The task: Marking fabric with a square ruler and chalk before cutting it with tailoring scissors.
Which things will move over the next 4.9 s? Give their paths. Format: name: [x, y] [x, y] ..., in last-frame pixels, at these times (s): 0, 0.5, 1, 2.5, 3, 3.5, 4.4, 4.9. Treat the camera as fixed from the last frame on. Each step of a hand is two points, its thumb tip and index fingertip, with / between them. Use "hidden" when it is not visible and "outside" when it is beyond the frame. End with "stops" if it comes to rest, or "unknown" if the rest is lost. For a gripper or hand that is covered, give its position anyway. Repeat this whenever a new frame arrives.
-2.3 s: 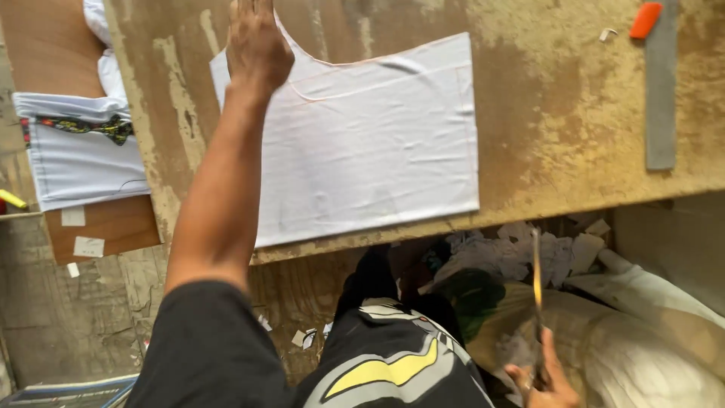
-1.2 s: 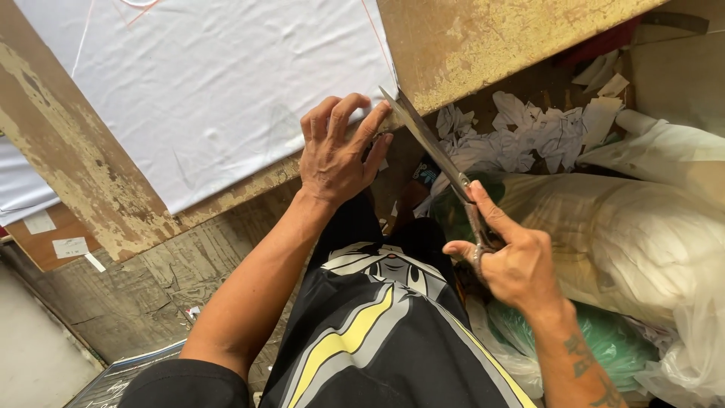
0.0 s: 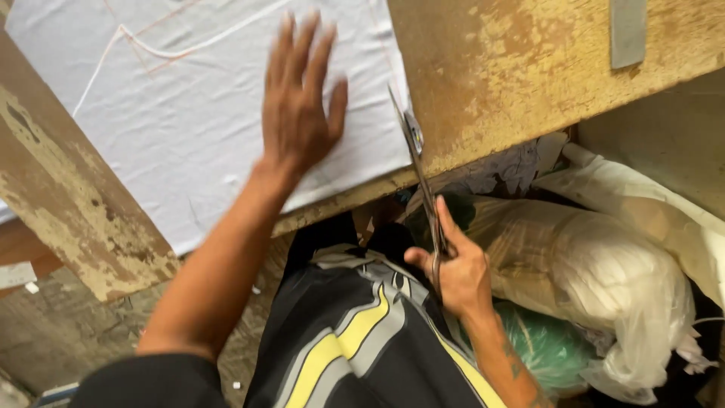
plain white fabric panel: [221, 113] [221, 113] [221, 113] [289, 69] outside outside hidden outside
tailoring scissors: [428, 204] [403, 137] [379, 88] outside stops
left hand: [346, 82]/[335, 37] [345, 51]/outside [347, 50]/outside [239, 202]/[239, 197] [190, 71]/[134, 34] outside [247, 43]/[189, 23] [254, 58]/[191, 38]
right hand: [407, 253]/[441, 201] [406, 217]/[431, 160] [394, 172]/[421, 118] [452, 89]/[439, 80] outside outside unknown

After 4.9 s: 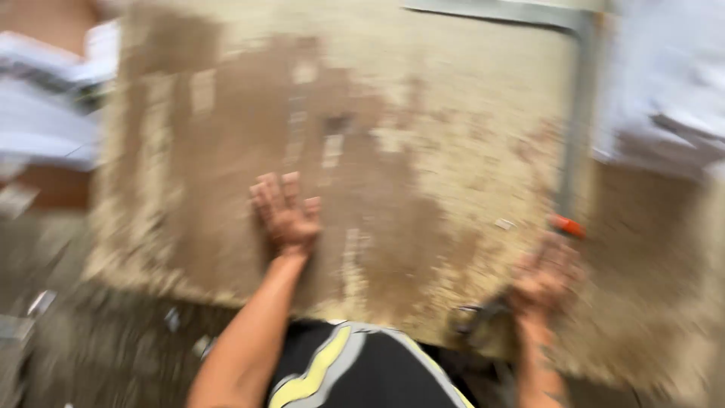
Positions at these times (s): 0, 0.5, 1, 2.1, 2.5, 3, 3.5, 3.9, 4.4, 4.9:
white fabric with floral band print: [45, 102] [45, 102] [45, 102] [6, 130] [151, 212] [247, 129] [279, 11] [334, 47] [348, 100] [365, 116]
left hand: [316, 197]/[292, 172] [296, 195]/[283, 178] [55, 168]/[57, 174] [7, 149]/[66, 160] [2, 153]/[37, 159] [19, 30]/outside outside [204, 163]/[173, 125] [237, 257]/[204, 225] [243, 292]/[237, 272]
right hand: [530, 253]/[556, 231] [439, 213]/[460, 200] [147, 171]/[155, 134] [76, 170]/[95, 111] unknown

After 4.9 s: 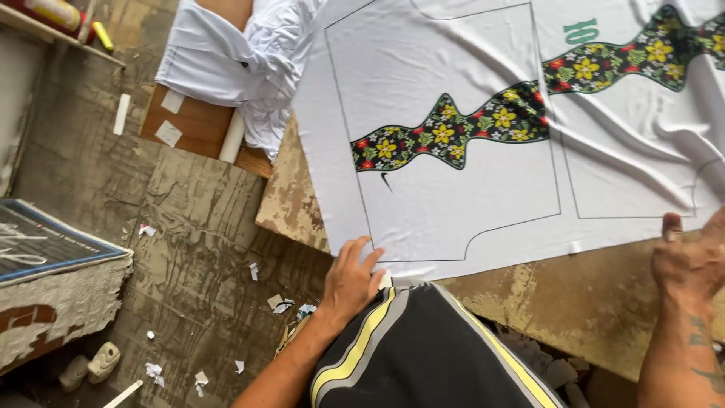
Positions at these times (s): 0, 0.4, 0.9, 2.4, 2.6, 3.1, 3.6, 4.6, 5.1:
white wooden drawer: hidden hidden hidden [492, 375] [487, 364] stops
maroon tape dispenser: hidden hidden hidden [450, 371] [450, 371] [455, 349] [492, 334] stops
white paper with handwritten table: hidden hidden hidden [443, 378] [443, 378] [445, 349] [441, 336] [442, 324] [442, 321]
left hand: [384, 272]/[382, 251] [341, 288]/[328, 278] [390, 279]/[391, 273] [338, 392]/[351, 381] [405, 364]/[415, 349] [426, 336]/[444, 327] [471, 318]/[469, 301] [410, 333]/[420, 301] [414, 335]/[420, 301]

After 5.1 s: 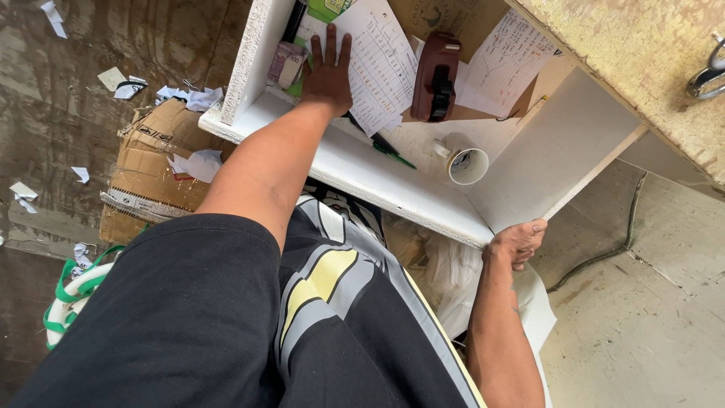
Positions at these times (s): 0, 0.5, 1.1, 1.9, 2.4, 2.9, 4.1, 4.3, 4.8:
tailoring scissors: [710, 74] [710, 74] [710, 74] [710, 74] [710, 74] [710, 74] [538, 107] [427, 89] [304, 31]
white wooden drawer: [413, 127] [413, 127] [413, 127] [436, 128] [466, 98] [510, 54] hidden hidden hidden
left hand: [331, 90]/[345, 35] [341, 77]/[356, 22] [302, 84]/[296, 30] [342, 97]/[332, 69] unknown
right hand: [540, 229]/[524, 230] [542, 227]/[526, 225] [542, 226]/[534, 224] [544, 228]/[540, 227] unknown

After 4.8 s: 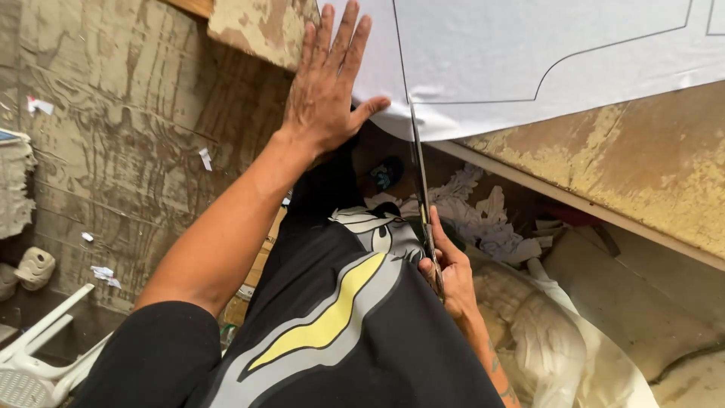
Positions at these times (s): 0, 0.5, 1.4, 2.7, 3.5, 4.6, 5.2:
tailoring scissors: [424, 204] [426, 208] [419, 171] [401, 29] outside outside outside
left hand: [397, 101]/[366, 22] [394, 104]/[362, 28] [406, 111]/[348, 12] [379, 9]/outside outside outside outside
right hand: [424, 259]/[431, 210] [421, 259]/[433, 212] [403, 220]/[428, 173] [379, 81]/[408, 50] outside outside outside

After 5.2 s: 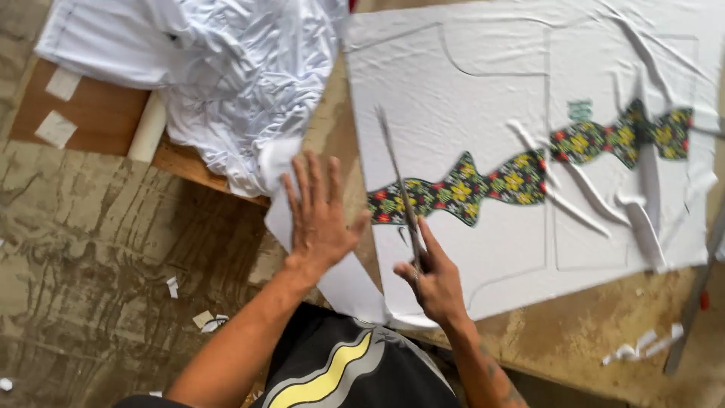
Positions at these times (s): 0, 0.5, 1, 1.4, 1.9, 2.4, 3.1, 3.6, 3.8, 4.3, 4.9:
tailoring scissors: [408, 210] [589, 355] [587, 393] [568, 397] [558, 359] [556, 331] [547, 292] [546, 258] [547, 238] [540, 199] [546, 152]
white fabric with floral band print: [538, 164] [531, 183] [559, 215] [544, 249] [431, 194] stops
wide white fabric offcut: [317, 244] [355, 277] [355, 277] [355, 277] [355, 277] hidden hidden hidden hidden hidden hidden
left hand: [370, 214]/[333, 157] [442, 280]/[429, 224] [566, 334]/[575, 292] [451, 288]/[405, 248] [514, 310]/[489, 262] [508, 306]/[481, 257] [506, 310]/[489, 260] [516, 301]/[499, 257] [505, 266]/[505, 240] [503, 257]/[505, 205] [502, 257]/[502, 208]
right hand: [394, 264]/[421, 222] [572, 379]/[597, 354] outside/[588, 387] outside/[562, 381] [561, 388]/[552, 345] [560, 362]/[550, 320] [542, 330]/[550, 292] [548, 294]/[543, 265] [544, 264]/[540, 237] [542, 231]/[536, 207] [555, 177]/[538, 162]

